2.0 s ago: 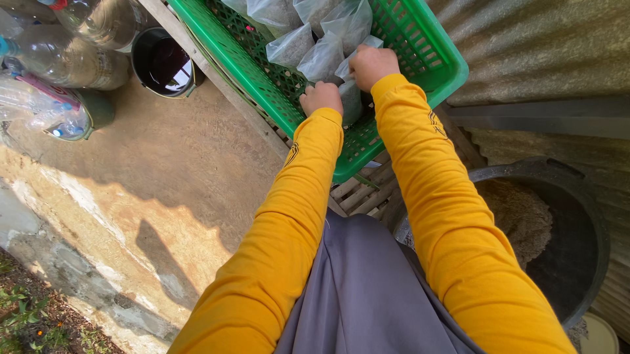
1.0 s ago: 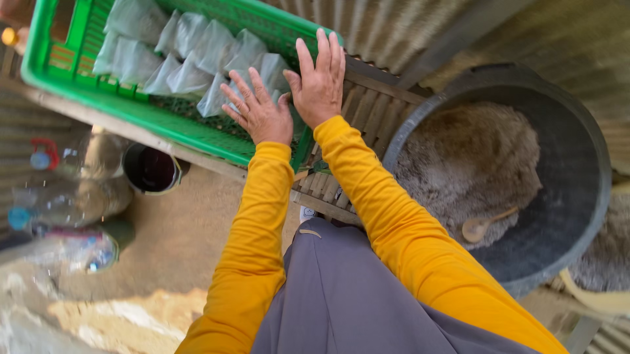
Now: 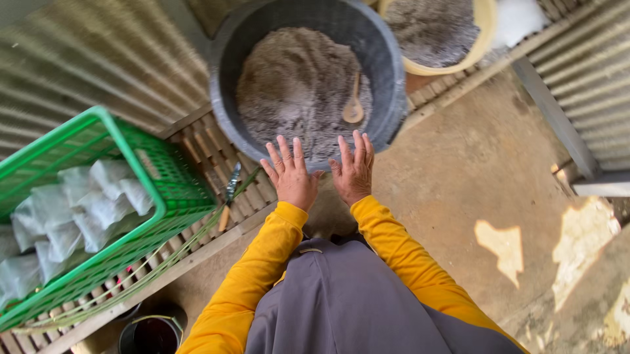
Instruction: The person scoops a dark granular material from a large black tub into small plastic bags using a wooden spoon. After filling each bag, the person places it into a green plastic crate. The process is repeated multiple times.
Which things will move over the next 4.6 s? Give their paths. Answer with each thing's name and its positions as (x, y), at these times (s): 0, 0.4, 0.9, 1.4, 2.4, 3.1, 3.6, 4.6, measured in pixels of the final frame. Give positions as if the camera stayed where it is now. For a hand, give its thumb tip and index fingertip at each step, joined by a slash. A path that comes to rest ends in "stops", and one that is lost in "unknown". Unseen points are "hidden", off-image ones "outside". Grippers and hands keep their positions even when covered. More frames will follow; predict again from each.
small clear plastic bag: hidden hidden hidden hidden (543, 34) (544, 21) (563, 7) (478, 8)
left hand: (320, 173)/(295, 139) (384, 178)/(374, 139) (430, 169)/(432, 129) (485, 130)/(496, 89) (513, 72)/(524, 36) (514, 58)/(520, 27) (520, 30)/(512, 28) (451, 51)/(449, 46)
right hand: (329, 158)/(341, 136) (393, 170)/(412, 153) (446, 169)/(466, 158) (507, 131)/(526, 120) (516, 67)/(526, 54) (520, 42)/(519, 39) (545, 30)/(547, 28) (462, 43)/(460, 37)

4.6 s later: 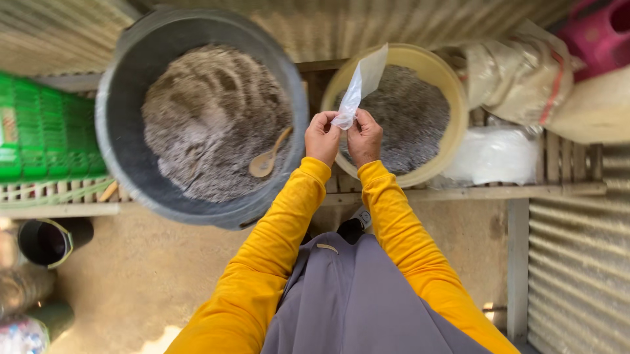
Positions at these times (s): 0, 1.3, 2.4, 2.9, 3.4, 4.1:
small clear plastic bag: (358, 88) (172, 157) (105, 106) (126, 109) (125, 109) (133, 102)
left hand: (341, 121)/(341, 115) (169, 146)/(181, 151) (144, 122)/(143, 118) (136, 107)/(140, 97) (143, 106)/(146, 100) (149, 112)/(150, 106)
right hand: (350, 118)/(348, 111) (185, 147)/(185, 150) (159, 99)/(158, 93) (163, 122)/(162, 120) (154, 102)/(152, 96) (270, 139)/(274, 139)

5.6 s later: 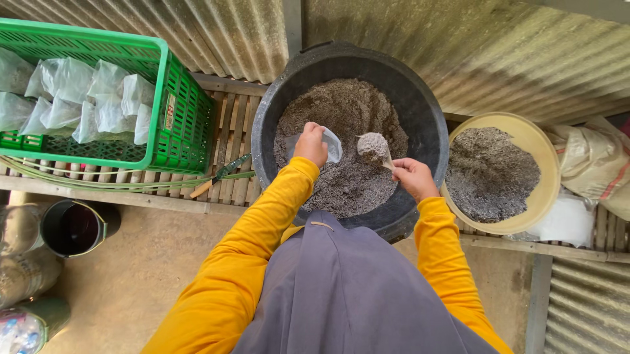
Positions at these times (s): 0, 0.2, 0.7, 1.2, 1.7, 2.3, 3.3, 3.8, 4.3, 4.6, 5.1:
wooden spoon: (377, 149) (364, 155) (349, 159) (371, 141) (363, 127) (365, 120) (383, 132) (368, 158) (386, 139) (367, 142) (385, 153)
small clear plastic bag: (331, 147) (338, 153) (328, 152) (349, 146) (345, 153) (342, 149) (327, 129) (327, 132) (345, 133) (341, 137) (340, 129)
left hand: (324, 143)/(325, 130) (335, 149)/(339, 136) (338, 152)/(339, 137) (342, 150)/(340, 133) (332, 148)/(335, 139) (334, 152)/(333, 148) (320, 141)/(319, 131) (315, 139)/(317, 131) (335, 141)/(337, 128) (341, 142)/(340, 126) (330, 138)/(330, 123)
right hand: (394, 171)/(390, 166) (384, 168)/(378, 162) (367, 168)/(370, 162) (366, 154)/(368, 162) (360, 144)/(359, 150) (354, 146)/(354, 153) (383, 153)/(385, 147) (369, 176)/(366, 173) (391, 164)/(387, 154) (372, 160)/(375, 147) (387, 168)/(391, 160)

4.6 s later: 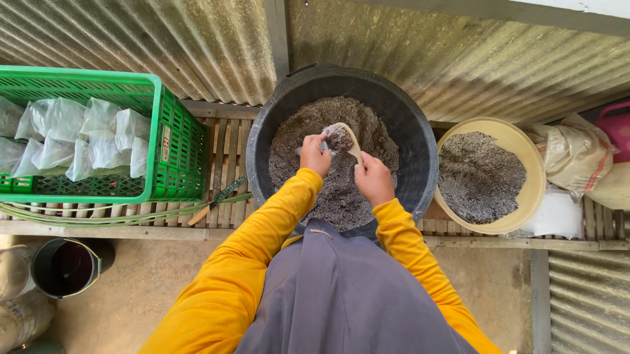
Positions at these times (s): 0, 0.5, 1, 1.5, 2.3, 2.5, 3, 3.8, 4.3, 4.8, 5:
wooden spoon: (346, 142) (367, 154) (350, 192) (351, 197) (350, 138) (354, 145) (369, 136) (371, 156) (348, 143) (345, 136) (367, 147)
small clear plastic bag: (328, 146) (326, 138) (320, 142) (327, 142) (332, 142) (328, 140) (318, 142) (325, 140) (331, 144) (333, 142) (316, 141)
left hand: (328, 150)/(326, 135) (317, 148)/(316, 133) (312, 151)/(310, 137) (316, 151)/(318, 137) (324, 152)/(321, 137) (322, 152)/(318, 136) (312, 154)/(310, 137) (320, 150)/(317, 135) (331, 151)/(328, 135) (328, 150)/(325, 134) (309, 145)/(305, 129)
right hand: (358, 164)/(360, 151) (374, 172)/(377, 164) (357, 200)/(358, 196) (362, 203)/(357, 199) (356, 168)/(364, 150) (360, 172)/(368, 156) (374, 152)/(378, 142) (383, 178)/(379, 169) (352, 171)/(356, 157) (348, 171)/(358, 150) (371, 172)/(377, 156)

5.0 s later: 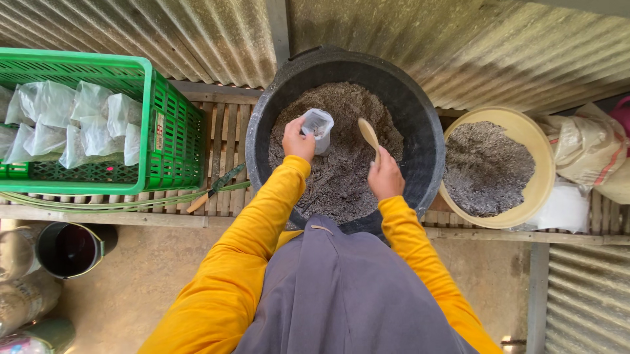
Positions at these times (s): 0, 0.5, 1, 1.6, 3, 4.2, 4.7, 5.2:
wooden spoon: (370, 137) (357, 166) (364, 167) (349, 138) (355, 188) (347, 137) (365, 162) (351, 190)
small clear plastic bag: (317, 129) (319, 131) (327, 130) (332, 135) (326, 129) (327, 135) (327, 134) (333, 142)
left hand: (310, 132)/(306, 116) (310, 138)/(308, 122) (318, 136)/(320, 121) (334, 144)/(332, 125) (323, 135)/(315, 123) (319, 142)/(320, 126) (318, 141)/(322, 122) (325, 150)/(329, 132)
right hand: (373, 163)/(381, 146) (364, 180)/(365, 171) (378, 186)/(373, 177) (356, 166)/(358, 150) (362, 197)/(358, 191) (355, 157)/(361, 143) (372, 177)/(375, 169) (358, 200)/(356, 195)

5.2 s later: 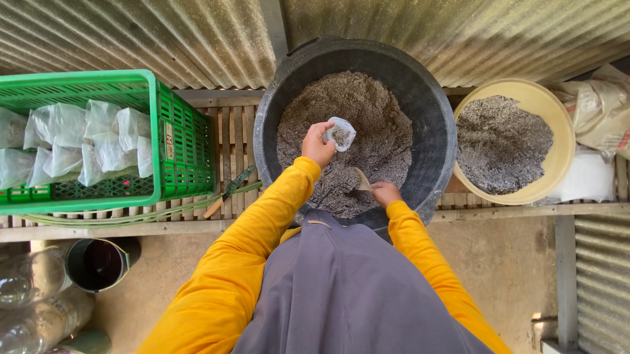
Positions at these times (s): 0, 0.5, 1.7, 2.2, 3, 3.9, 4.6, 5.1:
wooden spoon: (362, 181) (382, 152) (362, 186) (360, 198) (355, 127) (360, 130) (364, 99) (369, 113)
small clear plastic bag: (340, 135) (352, 132) (344, 128) (345, 128) (341, 131) (335, 127) (343, 134) (338, 128)
left hand: (332, 143)/(334, 125) (343, 137)/(351, 123) (334, 132)/(339, 117) (339, 130)/(338, 119) (338, 132)/(336, 114) (325, 130)/(325, 114) (331, 142)/(337, 129) (325, 133)/(328, 118)
right hand: (370, 191)/(367, 186) (395, 182)/(392, 171) (377, 194)/(375, 188) (375, 203)/(370, 199) (368, 149)/(373, 137) (365, 154)/(366, 146) (356, 127)/(362, 132) (379, 131)/(382, 135)

